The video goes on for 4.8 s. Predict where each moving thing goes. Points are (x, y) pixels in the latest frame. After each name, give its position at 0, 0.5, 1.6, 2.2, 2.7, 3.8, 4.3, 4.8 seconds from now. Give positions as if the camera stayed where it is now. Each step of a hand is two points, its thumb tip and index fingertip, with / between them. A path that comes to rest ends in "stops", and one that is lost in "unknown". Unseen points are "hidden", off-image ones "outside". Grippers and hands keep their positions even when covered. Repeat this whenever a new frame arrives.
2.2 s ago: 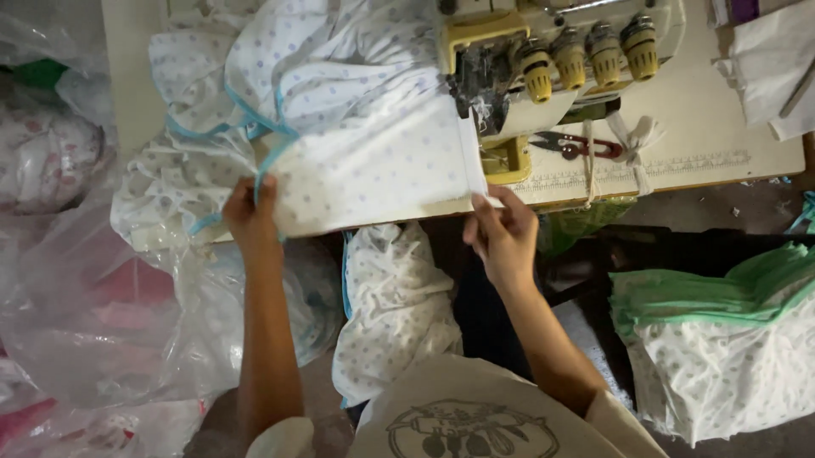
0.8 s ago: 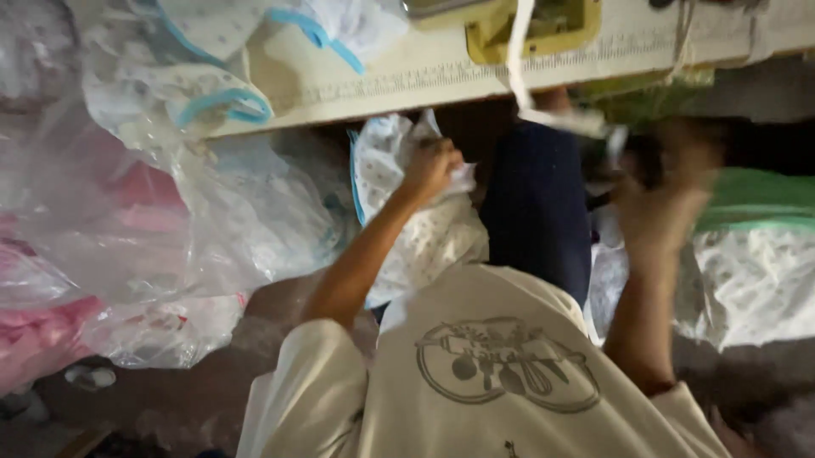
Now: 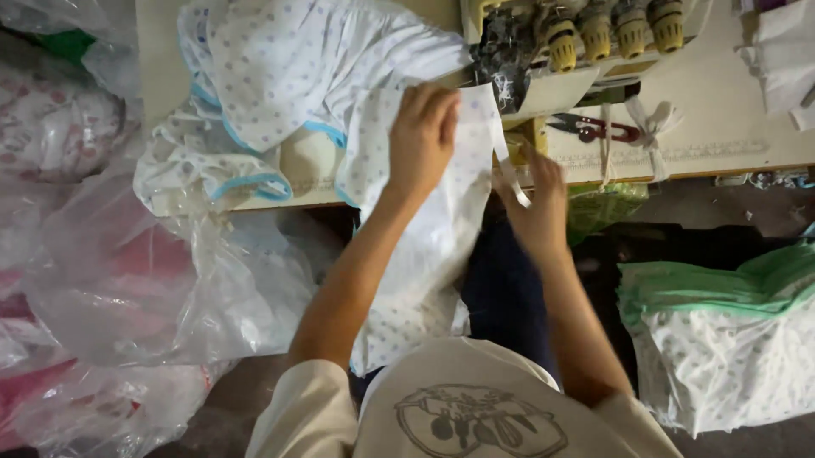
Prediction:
white elastic strip: (506, 165) (490, 192) (496, 203) (490, 154) (485, 159) (490, 113) (528, 234) (542, 225)
dotted garment with blue trim: (420, 204) (416, 193) (418, 171) (412, 114) (402, 127) (382, 87) (340, 98) (373, 63)
heap of dotted garments: (242, 108) (242, 108) (242, 108) (242, 108) (242, 108) (242, 108) (204, 138) (239, 100)
left hand: (459, 107)/(460, 95) (468, 127)/(476, 101) (307, 214)/(302, 225) (248, 94)/(247, 86) (383, 216)/(373, 207) (275, 104)/(274, 121) (273, 74)/(208, 64) (428, 222)/(434, 218)
right hand: (496, 184)/(514, 167) (496, 255)/(482, 256) (495, 268)/(490, 249) (490, 195)/(487, 182) (476, 211)/(475, 212) (489, 148)/(487, 146) (568, 416)/(578, 429) (656, 265)/(653, 264)

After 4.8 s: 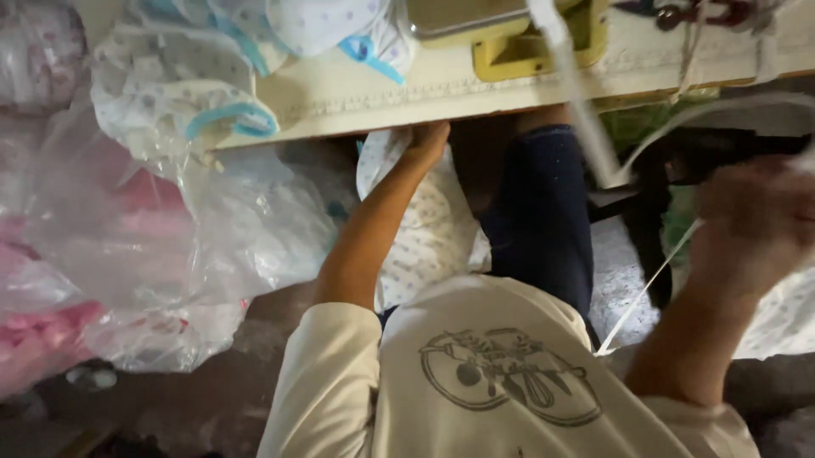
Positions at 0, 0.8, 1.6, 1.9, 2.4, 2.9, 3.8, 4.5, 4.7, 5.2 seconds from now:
white elastic strip: (599, 153) (555, 93) (528, 106) (515, 138) (527, 136) (545, 73) (532, 48) (544, 39) outside (543, 106)
dotted garment with blue trim: (420, 216) (395, 163) (434, 143) (457, 101) (444, 127) (419, 54) (408, 29) (398, 33) outside outside
heap of dotted garments: (197, 64) (197, 64) (197, 64) (197, 64) (197, 64) (197, 64) (197, 64) (197, 64) (197, 64) outside
left hand: (446, 141)/(454, 136) (345, 2)/outside (512, 13)/outside (399, 109)/(390, 125) (343, 202)/(337, 211) (260, 88)/(257, 108) (408, 144)/(392, 134) (289, 97)/(287, 118) (257, 49)/(256, 75) outside
right hand: (741, 195)/(736, 194) (458, 259)/(463, 250) (525, 196)/(510, 195) (517, 267)/(509, 274) (526, 244)/(518, 232) (533, 158)/(528, 128) (531, 129)/(529, 116) (535, 122)/(526, 116) (527, 58)/(520, 52) (550, 235)/(546, 258)

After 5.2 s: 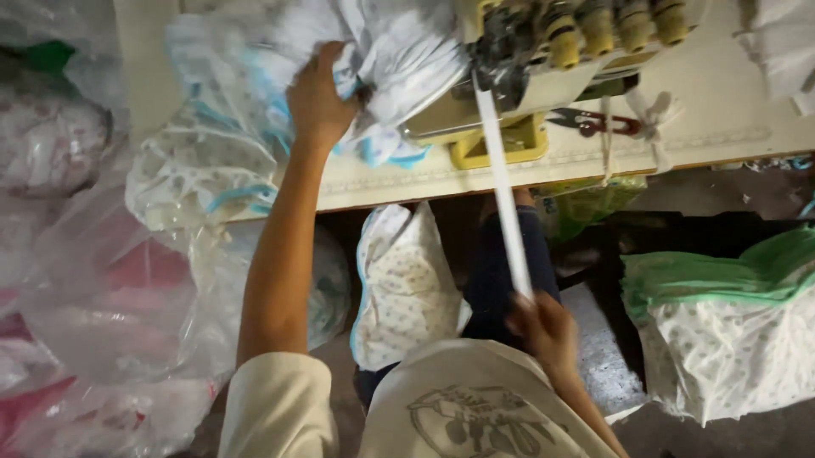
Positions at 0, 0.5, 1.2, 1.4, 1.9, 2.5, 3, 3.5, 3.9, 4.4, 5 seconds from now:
white elastic strip: (504, 197) (510, 190) (534, 203) (522, 198) (522, 198) (522, 198) (495, 146) (516, 161) (488, 184) (489, 216) (493, 211)
dotted garment with blue trim: (388, 76) (372, 115) stops
dotted garment with blue trim: (405, 286) (405, 286) (422, 286) (423, 286) (422, 274) (350, 251) (414, 202) (415, 220) (413, 212) (413, 187) (410, 206)
heap of dotted garments: (229, 121) (242, 139) stops
left hand: (356, 89)/(320, 40) (408, 222)/(411, 227) (450, 218)/(450, 219) (448, 213)/(449, 211) (439, 199)/(441, 195) (260, 141)/(258, 142) (464, 122)/(468, 110) (473, 151)/(482, 128) (470, 138)/(478, 113) (355, 213)/(334, 239) (309, 256)/(306, 268)
right hand: (524, 302)/(523, 324) (606, 293)/(615, 292) (588, 315)/(580, 298) (506, 276)/(500, 268) (454, 206)/(462, 203) (431, 335)/(429, 321) (498, 170)/(514, 152) (544, 214)/(531, 220) (494, 251)/(481, 252) (497, 318)/(490, 309) (501, 303)/(491, 298)

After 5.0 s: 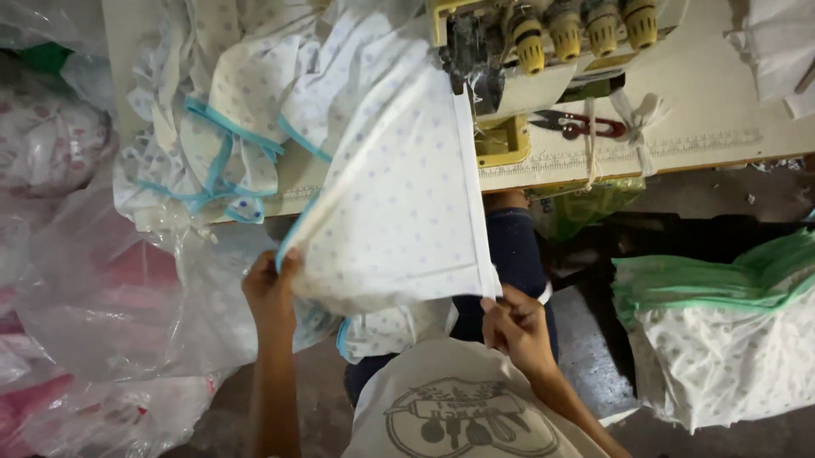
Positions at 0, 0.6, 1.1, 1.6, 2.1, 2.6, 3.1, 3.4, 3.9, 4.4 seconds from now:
white elastic strip: (478, 210) (467, 146) (474, 194) (474, 189) (464, 136) (469, 172) (480, 211) (492, 235) (503, 203) (503, 203)
dotted garment with blue trim: (395, 204) (353, 150) (370, 132) (388, 188) (360, 143) (355, 69) (337, 146) stops
dotted garment with blue trim: hidden hidden hidden hidden (385, 282) (385, 282) (385, 282) (398, 287) (402, 287) (389, 290)
heap of dotted garments: (204, 127) (204, 127) (204, 127) (204, 127) (204, 127) (190, 112) (196, 161) stops
left hand: (292, 253)/(289, 265) (226, 114)/(222, 127) (340, 226)/(323, 217) (309, 250)/(306, 269) (253, 152)/(250, 174) (310, 85)/(244, 50) (316, 176)/(285, 170) (411, 221)/(418, 225) (423, 203)/(419, 202) (409, 206)/(402, 204)
right hand: (486, 304)/(476, 298) (468, 187)/(465, 172) (486, 264)/(488, 239) (483, 270)/(476, 266) (469, 172)/(466, 167) (480, 253)/(474, 260) (553, 273)/(556, 301) (595, 276)/(593, 277) (437, 299)/(437, 284) (373, 352)/(365, 341)

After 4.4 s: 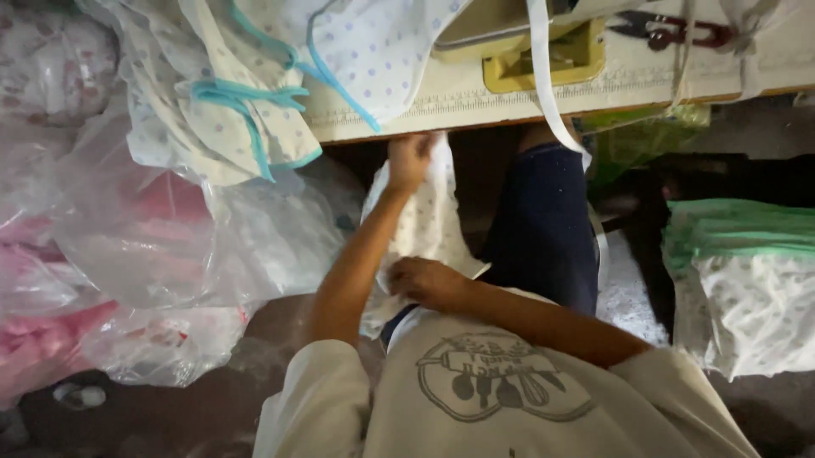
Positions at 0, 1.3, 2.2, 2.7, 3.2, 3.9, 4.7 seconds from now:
white elastic strip: (558, 130) (537, 49) (514, 140) (531, 136) (530, 65) (530, 107) (534, 67)
dotted garment with blue trim: (420, 229) (444, 144) (436, 133) (431, 147) (396, 71) (409, 34) (418, 73)
left hand: (444, 138)/(436, 135) outside (389, 152)/(359, 163) (335, 198)/(329, 223) (267, 71)/(264, 89) (378, 158)/(363, 141) (324, 115)/(324, 130)
right hand: (403, 290)/(395, 280) (544, 101)/(556, 74) (514, 251)/(514, 231) (537, 247)/(524, 243) (530, 139)/(527, 118) (539, 192)/(549, 167) (535, 142)/(538, 129)

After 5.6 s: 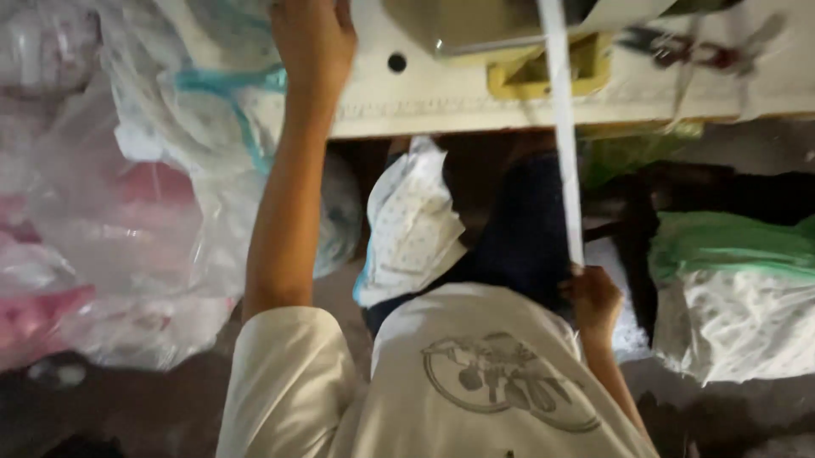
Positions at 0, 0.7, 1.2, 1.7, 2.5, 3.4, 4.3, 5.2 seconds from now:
white elastic strip: (565, 140) (551, 137) (557, 138) (557, 138) (602, 161) (522, 107) (553, 90) (553, 95)
dotted garment with blue trim: (410, 229) (414, 225) (363, 250) (195, 198) (468, 157) (456, 125) (442, 86) (433, 63)
right hand: (574, 264)/(570, 272) (578, 229)/(577, 204) (425, 266)/(436, 255) (417, 282)/(426, 266) (609, 51)/(593, 71) (521, 202)/(529, 175) (539, 158)/(534, 140) (560, 172)/(546, 191)

